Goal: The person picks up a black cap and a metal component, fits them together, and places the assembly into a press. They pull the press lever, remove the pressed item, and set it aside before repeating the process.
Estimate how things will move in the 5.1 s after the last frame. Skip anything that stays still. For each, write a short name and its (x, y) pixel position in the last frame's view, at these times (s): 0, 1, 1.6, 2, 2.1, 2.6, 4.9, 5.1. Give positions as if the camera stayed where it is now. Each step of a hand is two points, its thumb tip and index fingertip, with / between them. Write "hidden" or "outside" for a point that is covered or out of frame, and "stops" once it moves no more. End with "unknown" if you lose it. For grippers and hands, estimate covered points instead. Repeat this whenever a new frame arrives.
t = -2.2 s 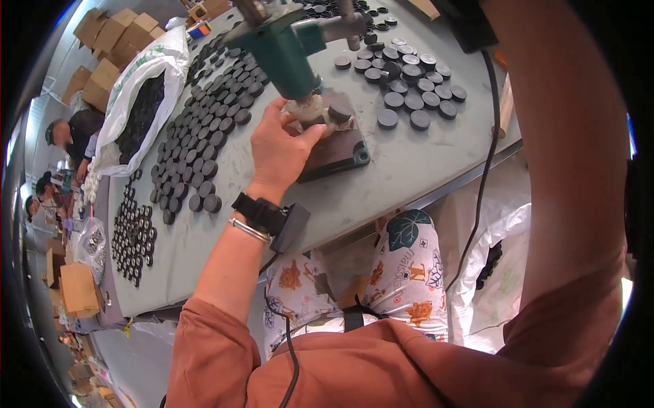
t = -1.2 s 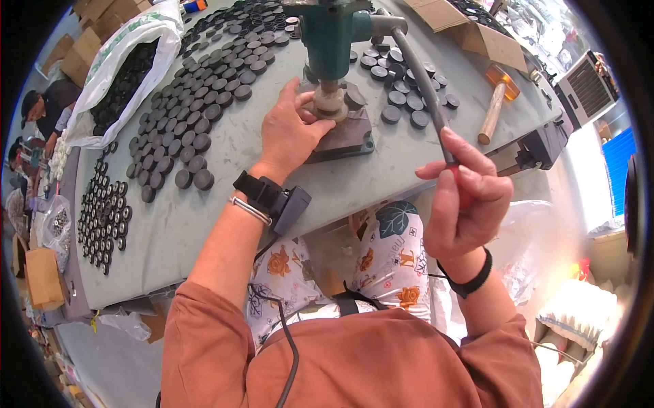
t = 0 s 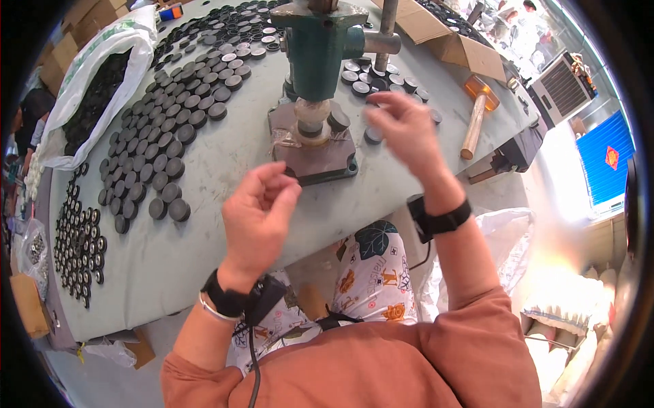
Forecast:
press lever with red knob: (388, 18) (388, 18) (388, 18) (388, 18) (388, 18) (388, 18) (418, 114) (414, 112)
black round cap: (338, 117) (358, 189) (374, 208) (374, 210) (376, 211) (377, 145) (405, 142) (405, 142)
left hand: (290, 191)/(284, 166) (346, 192)/(349, 173) (366, 218)/(366, 185) (346, 217)/(350, 184) (351, 218)/(356, 183) (318, 224)/(322, 211) (213, 181)/(196, 162) (186, 190)/(172, 177)
right hand: (368, 107)/(372, 98) (359, 203)/(360, 175) (374, 214)/(370, 184) (370, 220)/(370, 191) (369, 220)/(370, 190) (371, 150)/(376, 131) (447, 187)/(459, 177) (437, 196)/(447, 185)

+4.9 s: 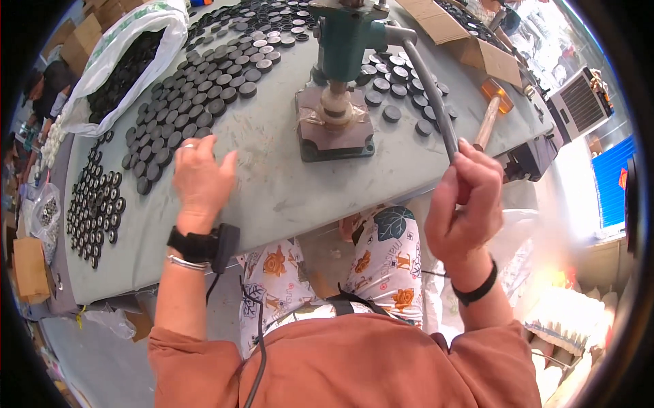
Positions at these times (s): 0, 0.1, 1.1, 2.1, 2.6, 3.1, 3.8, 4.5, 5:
press lever with red knob: (433, 97) (426, 96) (438, 22) (445, 48) (445, 19) (436, 46) (420, 90) (429, 80) (457, 39)
black round cap: hidden (203, 158) (336, 107) (367, 99) stops
black round cap: hidden hidden hidden (205, 132) (308, 113) (325, 106) (369, 115) stops
black round cap: hidden hidden (181, 168) (181, 168) (181, 168) (181, 168) (172, 169) (225, 149) (323, 111)
left hand: (237, 151)/(222, 133) (210, 159)/(196, 146) (344, 113)/(313, 78) (215, 138)/(201, 127) (315, 122)/(294, 94) (339, 113)/(307, 79) (190, 163)/(169, 150) (233, 157)/(219, 148) (329, 121)/(307, 112)
right hand: (458, 156)/(468, 146) (449, 166)/(458, 155) unknown

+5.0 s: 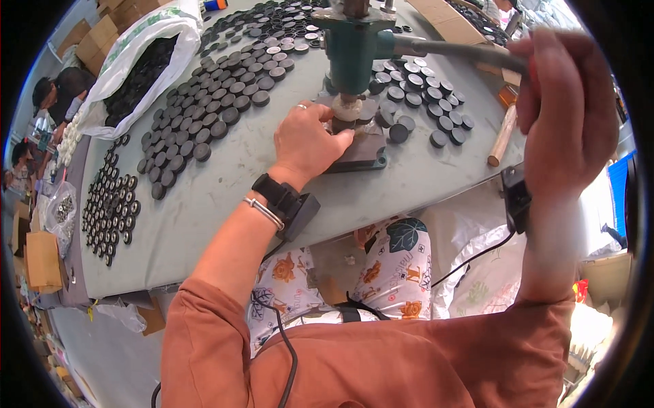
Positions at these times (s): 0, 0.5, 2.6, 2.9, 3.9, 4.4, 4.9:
press lever with red knob: (475, 54) (483, 33) hidden (489, 56) (469, 25) (467, 40) (486, 85)
black round cap: (341, 124) (351, 121) (373, 111) stops
black round cap: hidden hidden (347, 120) (347, 121) (381, 110) stops
black round cap: hidden hidden hidden hidden (270, 94) (343, 121) (347, 120)
left hand: (348, 133)/(327, 122) (360, 126)/(337, 116) (353, 125)/(324, 87) (353, 129)/(321, 89) (281, 99)/(265, 90) (345, 130)/(329, 96) (355, 126)/(328, 86)

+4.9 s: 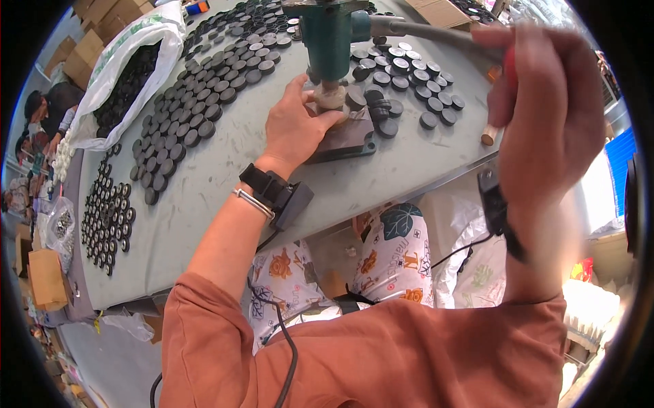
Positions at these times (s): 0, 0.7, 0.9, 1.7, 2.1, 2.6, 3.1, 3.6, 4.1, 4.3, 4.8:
press lever with red knob: (445, 36) (438, 53) outside outside stops
bunch of black round caps: hidden hidden hidden hidden hidden hidden (240, 65) (271, 56) (244, 99) (220, 127) (222, 118)
left hand: (338, 114)/(308, 77) (333, 134)/(301, 86) (355, 148)/(324, 83) (338, 157)/(319, 84) (333, 158)/(315, 87) (342, 159)/(322, 92) (314, 186)/(285, 118) (294, 54)/(287, 37) (268, 98)/(266, 77) (244, 126)/(243, 99) (261, 54)/(260, 34)
right hand: (527, 39)/(511, 41) (509, 114)/(508, 111) unknown

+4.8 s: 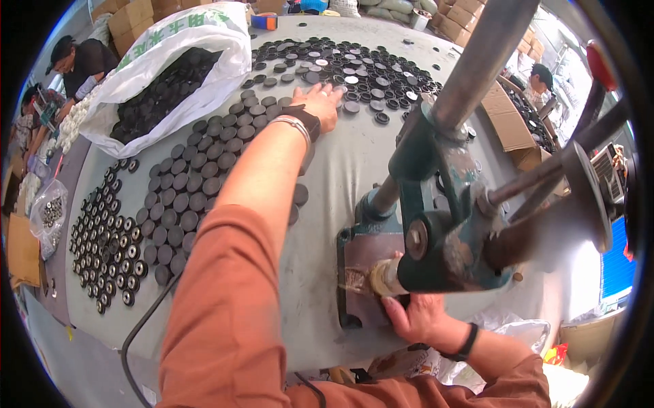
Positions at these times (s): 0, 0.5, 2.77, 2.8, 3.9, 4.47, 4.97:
press lever with red knob: (585, 122) (585, 122) (504, 146) (504, 146) (518, 221) (512, 284) (517, 286)
black round cap: hidden hidden (360, 335) (361, 335) (398, 315) (447, 324) (447, 324)
left hand: (333, 118)/(337, 91) (299, 158)/(313, 135) (341, 251)/(345, 242) (343, 251)/(346, 242) (397, 271)/(355, 217) (269, 282)/(252, 267) (253, 274)/(237, 255)
right hand: (387, 307)/(394, 262) (391, 303)/(397, 259) (554, 28)/(554, 46) (556, 33)/(555, 52) (594, 285)/(584, 301) (512, 380)/(510, 381) (524, 386)/(527, 376)

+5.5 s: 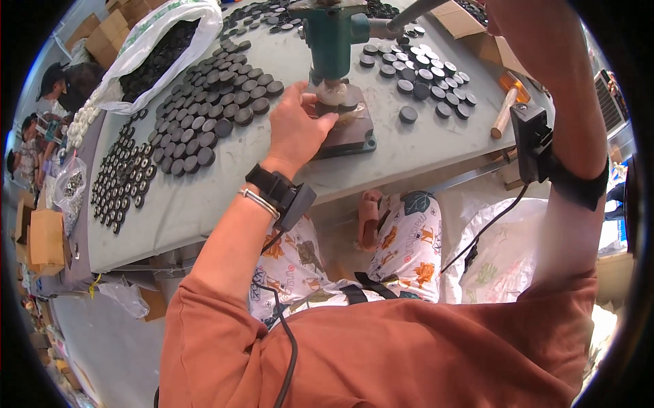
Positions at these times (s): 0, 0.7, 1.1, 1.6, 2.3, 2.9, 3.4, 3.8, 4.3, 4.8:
press lever with red knob: (419, 10) (418, 83) (427, 72) (409, 13) (426, 72) (425, 35) (409, 12) (438, 20) (417, 88) (429, 10)
black round cap: (325, 108) (325, 110) (367, 108) stops
black round cap: hidden (239, 118) (245, 115) (309, 111) (354, 100) stops
black round cap: hidden (256, 108) (256, 108) (256, 108) (256, 108) (262, 105) (326, 106) stops
left hand: (335, 116)/(307, 86) (329, 113)/(301, 85) (251, 125)/(237, 116) (318, 122)/(302, 101) (321, 113)/(298, 84) (267, 111)/(250, 98) (332, 117)/(305, 82) (336, 115)/(304, 81) (277, 107)/(267, 94) (283, 96)/(272, 88)
right hand: outside (442, 141)/(452, 141) (459, 123)/(471, 124) outside (461, 113)/(470, 108) (473, 29)/(469, 33) outside/(493, 10) outside/(484, 19) (429, 160)/(448, 148) outside

